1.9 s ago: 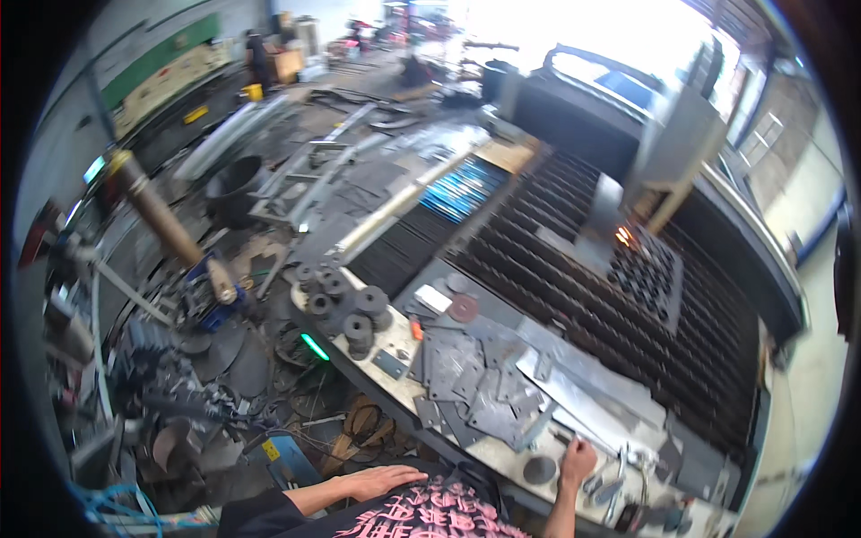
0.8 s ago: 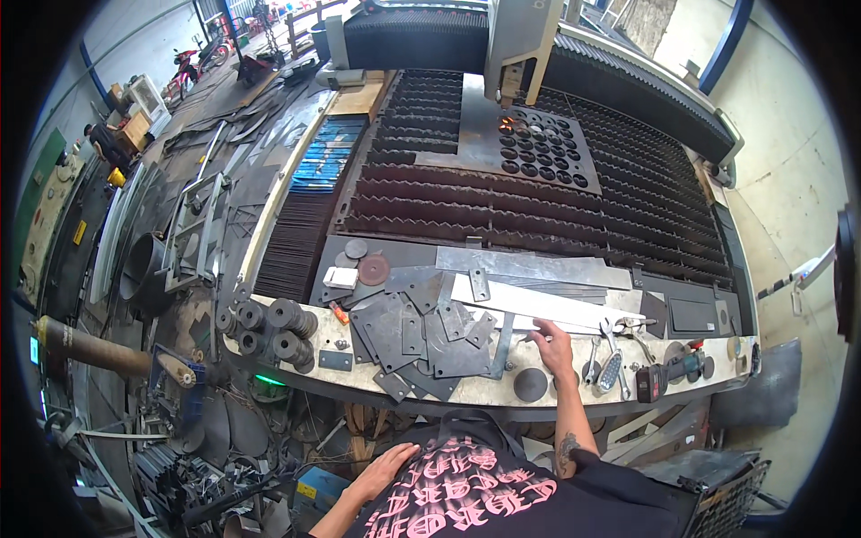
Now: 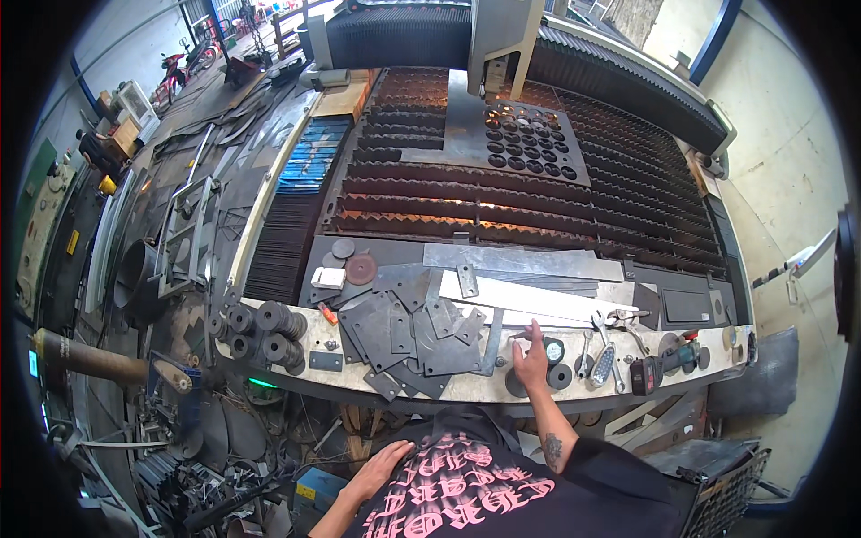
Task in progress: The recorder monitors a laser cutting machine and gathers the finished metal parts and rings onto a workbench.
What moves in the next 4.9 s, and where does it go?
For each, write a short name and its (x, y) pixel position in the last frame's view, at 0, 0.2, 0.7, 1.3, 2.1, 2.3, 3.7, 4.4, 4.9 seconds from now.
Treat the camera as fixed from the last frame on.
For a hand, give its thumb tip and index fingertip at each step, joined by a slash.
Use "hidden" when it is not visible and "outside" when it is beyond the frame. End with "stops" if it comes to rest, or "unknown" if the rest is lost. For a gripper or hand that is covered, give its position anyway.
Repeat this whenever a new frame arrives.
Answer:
right hand: (514, 343)/(536, 319) (516, 338)/(532, 318) (512, 340)/(535, 317) (517, 338)/(540, 317) (513, 335)/(533, 311) (507, 340)/(524, 315) (521, 336)/(543, 310) (516, 328)/(533, 300) (518, 329)/(534, 300)

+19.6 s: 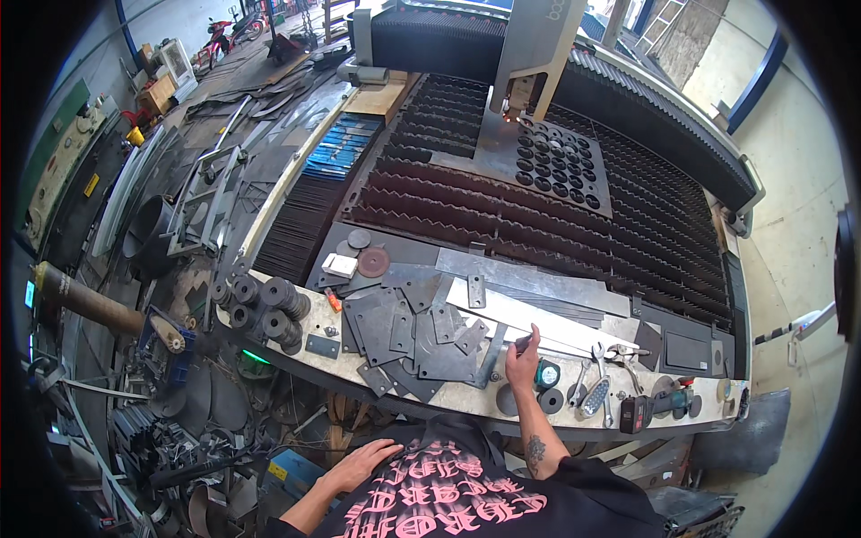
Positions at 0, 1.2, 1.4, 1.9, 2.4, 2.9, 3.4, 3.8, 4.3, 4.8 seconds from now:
flat dark metal strip: (522, 343) (533, 355) (535, 355) (527, 363) (518, 367) (536, 391) (548, 407) (553, 410) (556, 386) (560, 360)
left hand: (383, 468)/(401, 445) (384, 471)/(399, 449) (385, 469)/(402, 447) (388, 465)/(408, 448) (405, 476)/(430, 457) (466, 486)/(487, 458) (514, 483)/(531, 455) (534, 415)/(516, 389) (537, 409)/(537, 384) (539, 408)/(538, 384)
right hand: (513, 346)/(535, 325) (524, 351)/(544, 338) (528, 351)/(542, 343) (519, 361)/(535, 348) (512, 369)/(523, 361) (540, 386)/(537, 392) (560, 421)/(562, 417) (564, 422)/(565, 418) (592, 396)/(590, 406) (575, 381)/(573, 379)

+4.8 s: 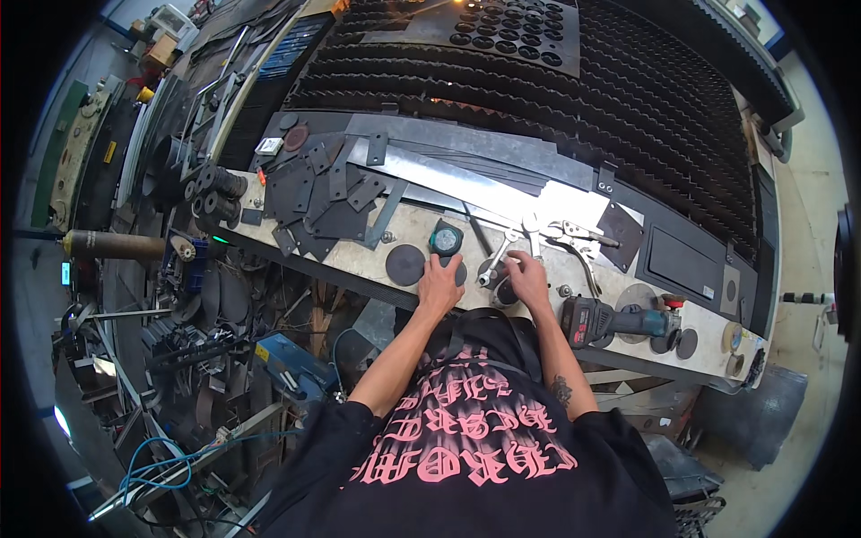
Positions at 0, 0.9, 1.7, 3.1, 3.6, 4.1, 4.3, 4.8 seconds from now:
stack of metal rings: (453, 274) (446, 274) (440, 282) (440, 306) (456, 298) (466, 321) (466, 333) (406, 335)
dark metal ring: (488, 274) (492, 274) (491, 282) (485, 290) (494, 287) (482, 322) hidden hidden
left hand: (460, 287)/(459, 258) (454, 284)/(441, 257) (449, 287)/(440, 275) (429, 298)/(431, 285) (460, 307)/(454, 277) (470, 328)/(471, 298) (455, 325)/(468, 304) (394, 325)/(404, 314)
right hand: (506, 261)/(509, 259) (499, 289)/(503, 276) (488, 290)/(504, 266) (495, 268)/(489, 274) (500, 297)/(501, 282) (470, 355)/(484, 314) (467, 364)/(480, 326) (451, 311)/(452, 277)

